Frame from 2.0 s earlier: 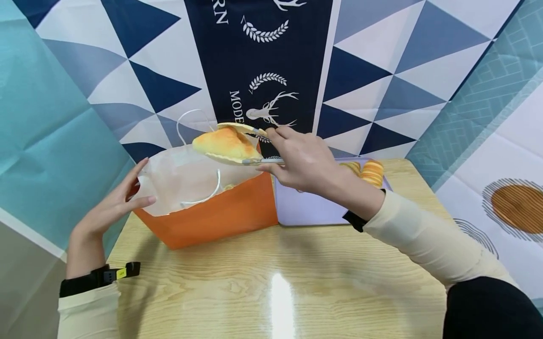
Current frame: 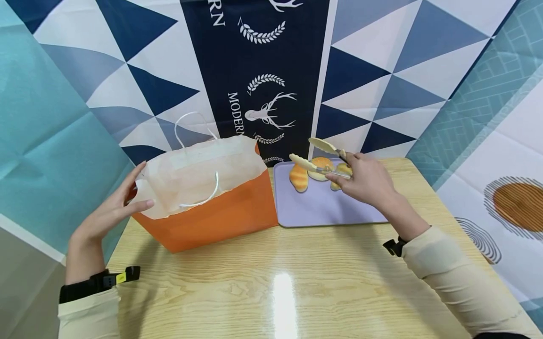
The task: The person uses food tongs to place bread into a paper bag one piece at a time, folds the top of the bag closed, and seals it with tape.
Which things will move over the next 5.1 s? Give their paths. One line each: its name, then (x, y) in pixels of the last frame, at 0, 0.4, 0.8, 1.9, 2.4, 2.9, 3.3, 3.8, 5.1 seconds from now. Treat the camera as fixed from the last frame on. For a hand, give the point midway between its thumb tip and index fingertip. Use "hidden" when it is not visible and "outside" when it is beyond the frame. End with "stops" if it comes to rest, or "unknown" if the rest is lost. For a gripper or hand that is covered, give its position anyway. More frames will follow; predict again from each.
cream and steel food tongs: (329, 163) (323, 176) (322, 187) (324, 187) (320, 166) (308, 152) (289, 157) (270, 165) (335, 154)
orange croissant: (299, 178) (299, 178) (299, 178) (300, 175) (294, 149) (267, 127) (242, 135) (224, 148) (230, 177)
right hand: (344, 169) (340, 182) (337, 195) (338, 194) (337, 171) (321, 156) (301, 159) (284, 170) (347, 157)

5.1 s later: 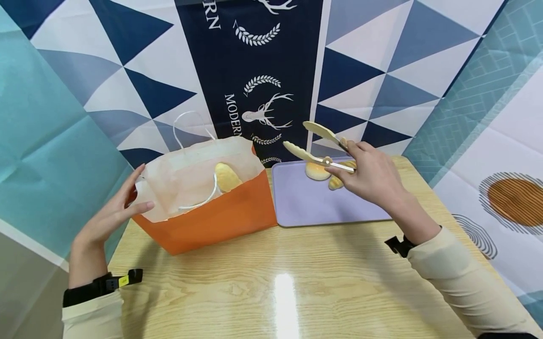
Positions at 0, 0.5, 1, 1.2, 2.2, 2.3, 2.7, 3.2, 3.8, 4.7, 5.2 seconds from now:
cream and steel food tongs: (331, 153) (341, 163) (348, 173) (345, 172) (336, 172) (336, 172) (333, 166) (322, 153) (298, 131) (234, 142) (203, 155)
round bun: (317, 170) (317, 170) (317, 170) (317, 170) (319, 169) (319, 168) (315, 163) (297, 147) (267, 121) (201, 141) (176, 159)
right hand: (343, 156) (357, 166) (356, 175) (354, 175) (351, 182) (351, 181) (348, 174) (335, 159) (312, 133) (248, 146) (220, 160)

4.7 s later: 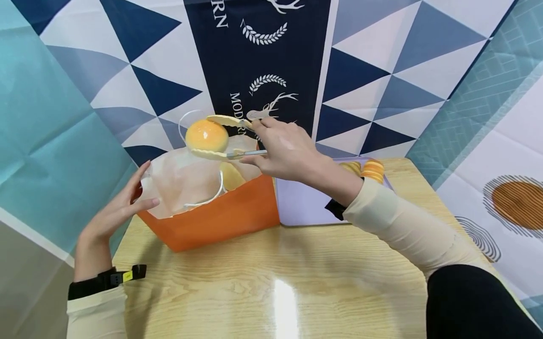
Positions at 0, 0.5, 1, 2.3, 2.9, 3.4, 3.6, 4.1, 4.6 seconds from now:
cream and steel food tongs: (240, 140) (209, 153) (193, 161) (360, 138) (397, 169) (399, 188) (397, 190) (393, 190) (391, 188)
round bun: (207, 138) (181, 157) (208, 193) stops
right hand: (255, 144) (226, 158) (212, 167) (372, 147) (410, 176) (417, 192) (415, 193) (409, 202) (404, 197)

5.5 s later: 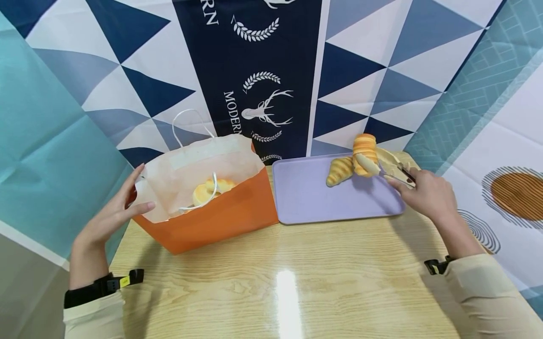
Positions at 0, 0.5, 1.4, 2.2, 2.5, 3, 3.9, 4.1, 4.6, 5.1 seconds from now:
cream and steel food tongs: (391, 170) (375, 150) (299, 133) (239, 151) (219, 157) (203, 167) (257, 146) (282, 136) (338, 136) (363, 153)
long ridged orange bread roll: (365, 155) (339, 133) (252, 121) (197, 149) (183, 158) (171, 169) (175, 213) stops
right hand: (405, 176) (388, 158) (312, 138) (253, 153) (237, 160) (224, 170) (269, 150) (294, 139) (351, 150) (375, 157)

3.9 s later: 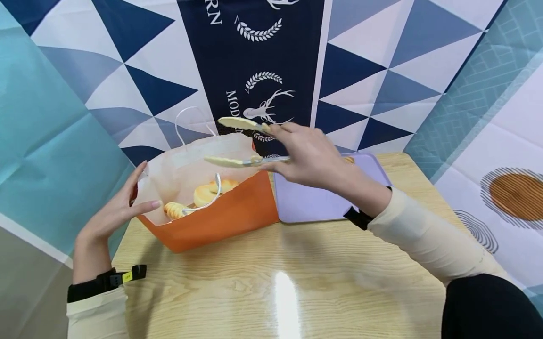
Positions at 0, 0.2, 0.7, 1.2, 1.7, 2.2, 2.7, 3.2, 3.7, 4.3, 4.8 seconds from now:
cream and steel food tongs: (260, 145) (285, 135) (339, 136) (364, 153) (365, 170) (363, 178) (360, 182) (358, 184) (357, 182) (359, 178) (362, 174)
brown striped croissant: (349, 160) (349, 160) (349, 160) (349, 160) (349, 160) (349, 160) (349, 160) (343, 170) (344, 168) (343, 166) (344, 161)
right hand: (271, 149) (297, 139) (352, 150) (376, 157) (381, 180) (378, 184) (375, 185) (373, 186) (373, 185) (374, 184) (377, 179)

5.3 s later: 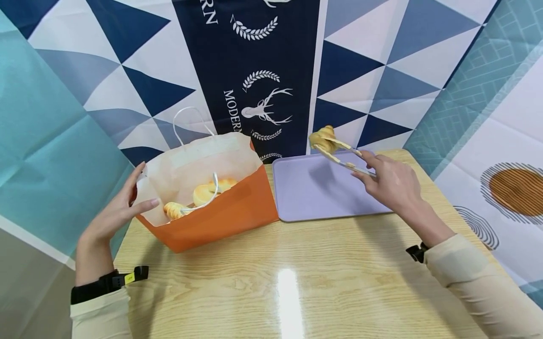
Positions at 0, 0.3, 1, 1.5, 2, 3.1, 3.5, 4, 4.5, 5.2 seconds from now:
cream and steel food tongs: (350, 159) (341, 154) (309, 145) (277, 152) (265, 158) (273, 157) (273, 156) (284, 154) (321, 145) (397, 146)
brown striped croissant: (323, 140) (309, 133) (269, 122) (236, 136) (228, 145) (235, 147) (235, 156) hidden hidden hidden
right hand: (365, 164) (355, 157) (324, 147) (293, 156) (281, 161) (285, 160) (286, 158) (295, 155) (336, 149) (409, 150)

